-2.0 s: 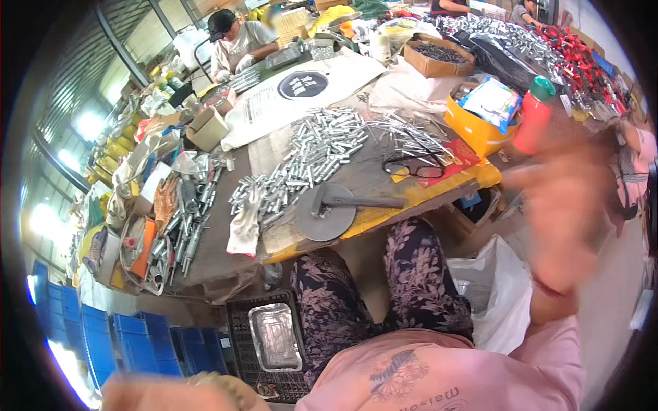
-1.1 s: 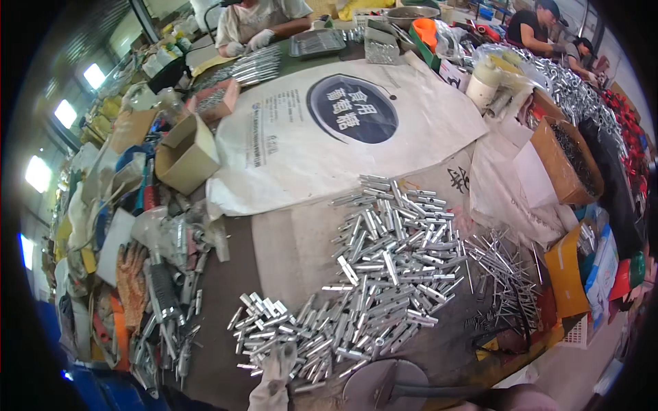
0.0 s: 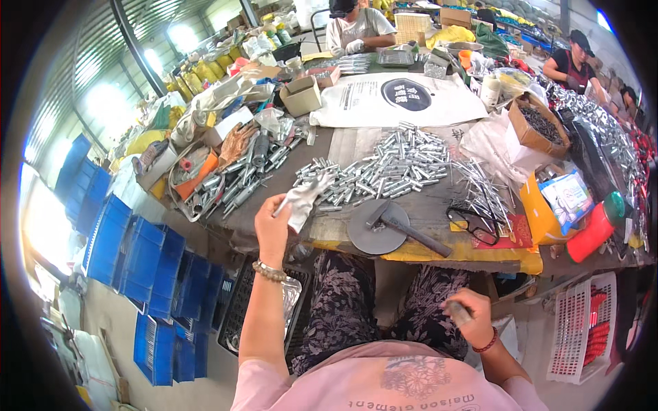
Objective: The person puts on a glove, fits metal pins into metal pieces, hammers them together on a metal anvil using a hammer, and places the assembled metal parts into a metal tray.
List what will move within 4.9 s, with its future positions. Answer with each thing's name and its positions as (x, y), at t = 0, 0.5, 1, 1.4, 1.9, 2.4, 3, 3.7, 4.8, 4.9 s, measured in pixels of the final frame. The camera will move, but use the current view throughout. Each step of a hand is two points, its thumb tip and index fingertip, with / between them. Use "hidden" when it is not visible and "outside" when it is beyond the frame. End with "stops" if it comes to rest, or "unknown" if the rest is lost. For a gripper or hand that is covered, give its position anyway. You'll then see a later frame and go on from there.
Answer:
white work glove: (302, 199) (274, 210) (279, 231) (302, 214) (298, 225) (278, 254) (270, 285) (247, 260) (294, 308) (304, 307)
left hand: (292, 206)/(287, 196) (254, 221)/(256, 210) (267, 251)/(265, 238) (264, 251)/(267, 240) (306, 247)/(304, 238) (278, 270)/(277, 261) (277, 279)/(279, 281) (222, 245)/(234, 238) (272, 262)/(320, 290) (286, 258)/(342, 300)
right hand: (450, 305)/(447, 301) (338, 329)/(313, 322) (281, 347)/(268, 334) (326, 226)/(322, 220) (322, 241)/(320, 228) (305, 255)/(302, 247) (299, 296)/(294, 290) (281, 298)/(266, 292) (316, 303)/(303, 302) (330, 304)/(317, 300)

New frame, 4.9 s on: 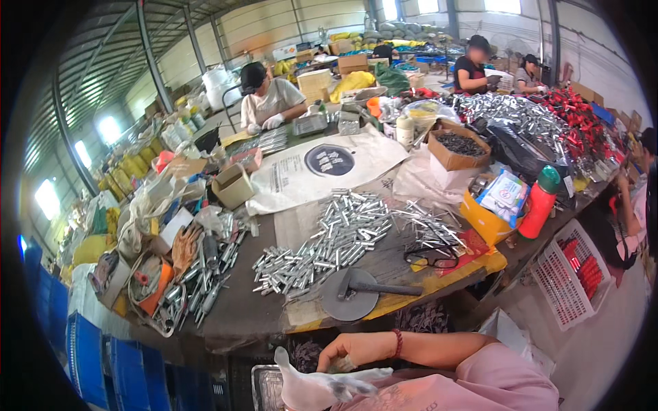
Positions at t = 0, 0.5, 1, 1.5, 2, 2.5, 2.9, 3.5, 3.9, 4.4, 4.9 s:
white work glove: (314, 388) (347, 392) (341, 372) (261, 333) (250, 332) (252, 332) hidden hidden hidden hidden hidden
left hand: (272, 351)/(344, 369) (339, 394)/(372, 385) (352, 363)/(357, 347) (255, 301)/(239, 283) (198, 323)/(215, 274) (198, 328)/(208, 278) (283, 346)/(371, 313) (401, 348)/(443, 342) (389, 329)/(459, 324) (254, 388)/(257, 383) (285, 295)/(290, 281)
right hand: (332, 376)/(318, 377) (310, 366)/(308, 371) (292, 371)/(284, 363) (300, 365)/(297, 355) (287, 384)/(286, 370) (316, 379)/(312, 371) (345, 359)/(344, 355) (372, 360)/(371, 357) (350, 382)/(347, 378) (431, 278)/(427, 267) (451, 258)/(453, 241)

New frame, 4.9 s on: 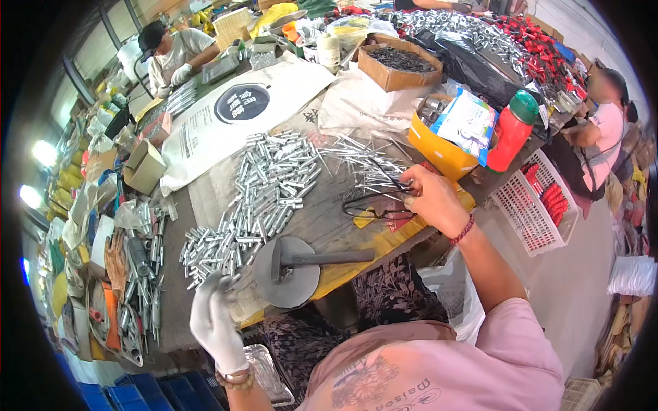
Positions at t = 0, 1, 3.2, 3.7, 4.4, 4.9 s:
black-framed glasses: (377, 206) (322, 307) hidden hidden hidden hidden
silver cylindrical metal piece: hidden hidden (247, 240) (229, 281) (255, 295) (269, 295)
thin metal rod: hidden hidden (424, 178) (292, 275) (296, 280) (296, 282)
left hand: (214, 294)/(215, 275) (266, 302)/(260, 290) outside (233, 288)/(229, 279) (249, 303)/(263, 274) (278, 297)/(272, 288)
right hand: (405, 200)/(405, 179) (358, 281)/(351, 258) (428, 183)/(424, 175) (319, 273)/(304, 272) (321, 281)/(311, 279) (321, 281)/(315, 280)

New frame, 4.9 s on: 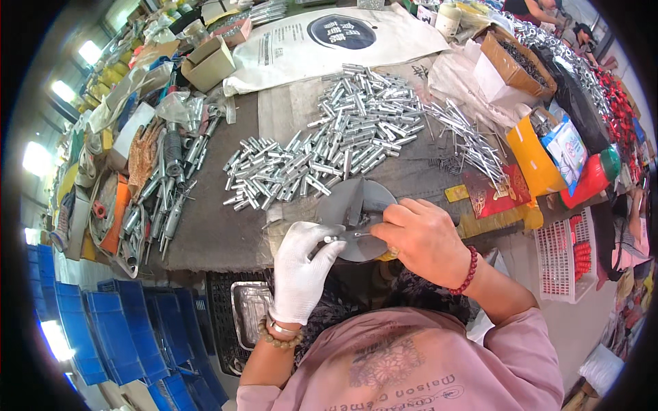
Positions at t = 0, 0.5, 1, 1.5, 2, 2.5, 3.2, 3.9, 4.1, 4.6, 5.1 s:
hammer: (377, 208) (377, 208) (377, 208) (377, 208) (377, 208) (377, 208) (377, 208) (384, 213) (373, 230) (375, 230) (388, 219)
silver cylindrical metal piece: (330, 239) (348, 237) (352, 236) (349, 238) (350, 236) (346, 237) (343, 236) (351, 236) (345, 241) (348, 238) (349, 236)
thin metal rod: (363, 234) (362, 235) (360, 234) (370, 232) (376, 228) hidden hidden (377, 227) (376, 227) (374, 228) (371, 229)
right hand: (391, 242)/(386, 239) (390, 241)/(388, 240) (382, 240)/(370, 233) (450, 176)/(445, 163) (403, 210)/(399, 201) (377, 235)/(360, 229) (365, 241)/(357, 232) (424, 229)/(392, 204) (413, 246)/(379, 227) (412, 249)/(380, 225) (425, 240)/(396, 212)

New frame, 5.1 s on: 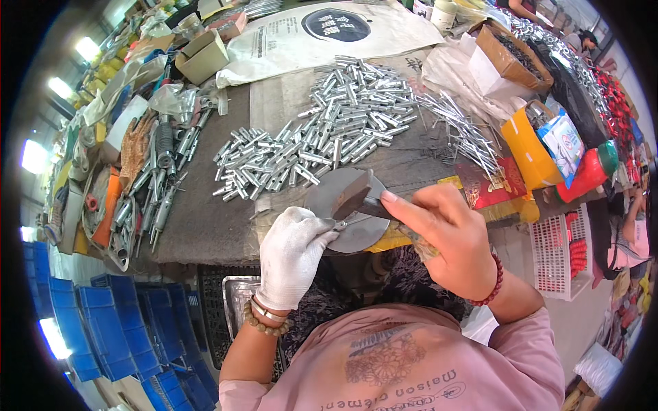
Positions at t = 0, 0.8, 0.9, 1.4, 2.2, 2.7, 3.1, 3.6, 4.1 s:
hammer: (378, 207) (386, 180) (386, 180) (386, 180) (366, 219) (369, 194) stops
silver cylindrical metal piece: (339, 225) (342, 225) (341, 224) (338, 226) (334, 230) (337, 230) (333, 229) (325, 242) (246, 298)
thin metal rod: (362, 219) (364, 225) (362, 224) (355, 223) (360, 223) (363, 224) (358, 251) (344, 274) hidden
left hand: (330, 239)/(327, 229) (329, 238)/(336, 220) (328, 237)/(335, 221) (325, 238)/(332, 223) (329, 238)/(325, 229) (325, 240)/(325, 230) (313, 237)/(312, 212) (333, 261)/(309, 229) (251, 297)/(242, 295)
right hand: (417, 229)/(387, 199) (402, 215)/(381, 201) (393, 227)/(386, 221) (384, 223)/(373, 217) (408, 234)/(367, 220) (405, 214)/(374, 200) (378, 274)/(373, 255) (359, 298)/(351, 276) (382, 218)/(387, 187)

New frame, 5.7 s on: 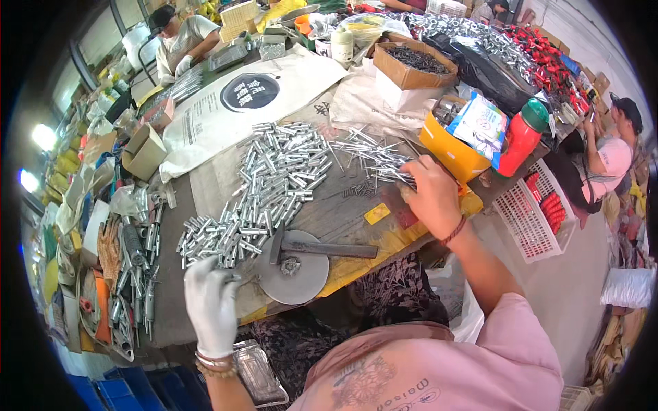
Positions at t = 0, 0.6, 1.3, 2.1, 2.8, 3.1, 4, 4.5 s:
hammer: (317, 249) (317, 249) (317, 249) (317, 249) (317, 249) (317, 249) (311, 256) (303, 257)
thin metal rod: (401, 176) (321, 261) (296, 281) (307, 277) hidden hidden (315, 273) (312, 275)
left hand: (231, 286)/(226, 278) (282, 293)/(279, 284) (283, 296)/(279, 283) (281, 299)/(279, 287) (289, 297)/(285, 284) stops
right hand: (402, 193)/(401, 178) (348, 256)/(339, 252) (317, 281)/(317, 279) (386, 199)/(378, 193) (314, 283)/(296, 279) (312, 280)/(295, 277) (353, 265)/(315, 248) (345, 263)/(309, 255)

